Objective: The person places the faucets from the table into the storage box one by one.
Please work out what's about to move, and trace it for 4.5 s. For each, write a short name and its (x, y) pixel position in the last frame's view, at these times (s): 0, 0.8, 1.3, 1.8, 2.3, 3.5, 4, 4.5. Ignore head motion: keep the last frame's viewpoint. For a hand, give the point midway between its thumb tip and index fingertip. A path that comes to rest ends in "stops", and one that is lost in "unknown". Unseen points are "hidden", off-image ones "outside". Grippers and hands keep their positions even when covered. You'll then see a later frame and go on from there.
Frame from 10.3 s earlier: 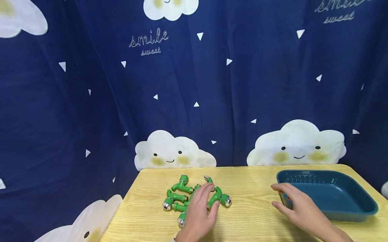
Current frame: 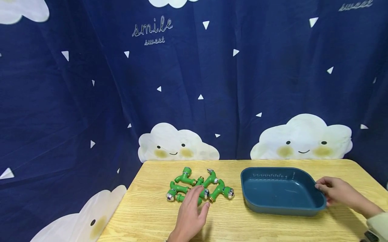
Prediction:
dark teal storage box: (283, 191) (277, 191) (269, 190) (268, 191) stops
right hand: (317, 186) (311, 186) (302, 185) (301, 186) (298, 186) stops

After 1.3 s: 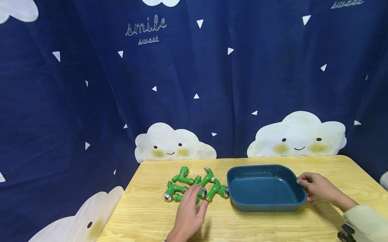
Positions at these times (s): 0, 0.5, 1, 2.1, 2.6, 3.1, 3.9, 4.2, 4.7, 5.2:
left hand: (206, 193) (207, 193) (205, 194) (205, 192) (205, 192) (205, 191) (203, 190) (202, 191) (193, 190) (184, 194)

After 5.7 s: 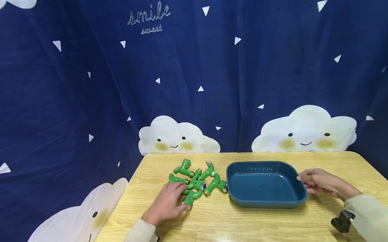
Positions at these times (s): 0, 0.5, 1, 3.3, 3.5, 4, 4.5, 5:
green plastic faucet: (190, 196) (190, 196) (194, 197) (196, 196) (196, 196) (196, 195) (194, 198) (199, 198)
left hand: (191, 195) (192, 197) (196, 200) (199, 201) stops

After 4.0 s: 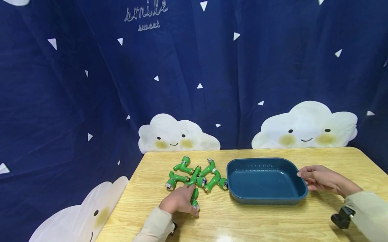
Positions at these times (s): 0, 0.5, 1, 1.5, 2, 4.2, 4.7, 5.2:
green plastic faucet: (194, 197) (194, 198) (194, 198) (195, 199) (196, 193) (223, 171) (237, 168) (245, 172)
left hand: (199, 199) (199, 200) (200, 201) (201, 201) (202, 197) (228, 173) (241, 172) (249, 174)

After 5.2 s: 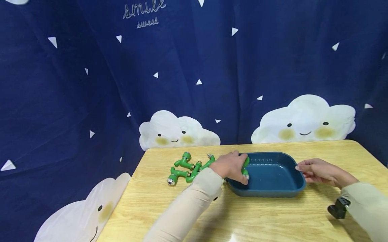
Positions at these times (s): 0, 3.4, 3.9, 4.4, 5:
green plastic faucet: (244, 166) (254, 175) stops
left hand: (249, 169) (257, 177) (256, 182) (254, 183) (252, 183)

